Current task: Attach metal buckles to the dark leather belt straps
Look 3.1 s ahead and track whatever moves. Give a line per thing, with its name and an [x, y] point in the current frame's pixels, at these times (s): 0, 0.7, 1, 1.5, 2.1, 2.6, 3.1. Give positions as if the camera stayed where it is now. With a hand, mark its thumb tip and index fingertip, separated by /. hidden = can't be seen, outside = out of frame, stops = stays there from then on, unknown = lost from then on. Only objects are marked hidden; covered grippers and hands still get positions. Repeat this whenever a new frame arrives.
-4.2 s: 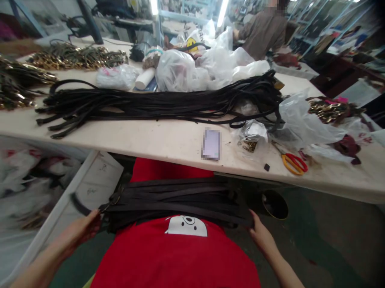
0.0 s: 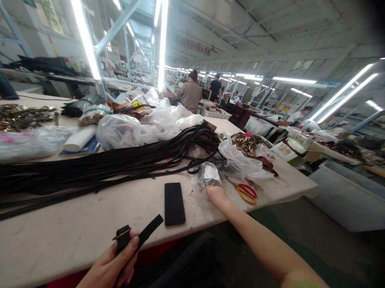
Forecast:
dark leather strap with slider buckle: [135, 242] [123, 272] [136, 260] [131, 251] [138, 256] outside [149, 263]
left hand: [140, 239]/[139, 252] [129, 261]/[133, 263] [135, 260]/[136, 268] [133, 248]/[143, 236] [140, 255]/[148, 258] [143, 287]/outside [152, 271]/[146, 274]
right hand: [205, 188]/[206, 189] [154, 237]/[155, 233] [145, 248]/[143, 248] [143, 251]/[143, 266] [138, 251]/[134, 241] outside [158, 261]/[152, 257]

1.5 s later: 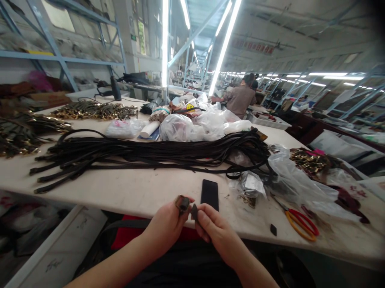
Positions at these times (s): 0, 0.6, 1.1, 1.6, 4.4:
dark leather strap with slider buckle: [188, 209] [191, 215] [195, 240] [194, 227] hidden
left hand: [189, 208]/[194, 205] [190, 217]/[194, 223] [198, 234]/[191, 236] [198, 232]/[191, 233] [140, 160]/[139, 163]
right hand: [200, 211]/[196, 222] [198, 208]/[190, 204] [203, 242]/[197, 246] [201, 229]/[195, 225] [171, 212]/[167, 209]

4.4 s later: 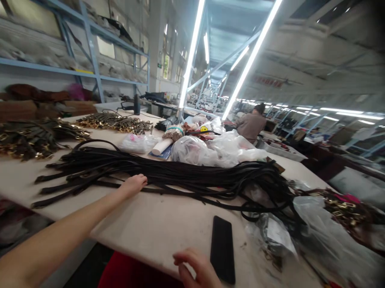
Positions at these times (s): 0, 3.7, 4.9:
dark leather strap with slider buckle: [146, 189] outside [211, 278]
left hand: [149, 182]/[148, 185] outside [206, 276]/[210, 279]

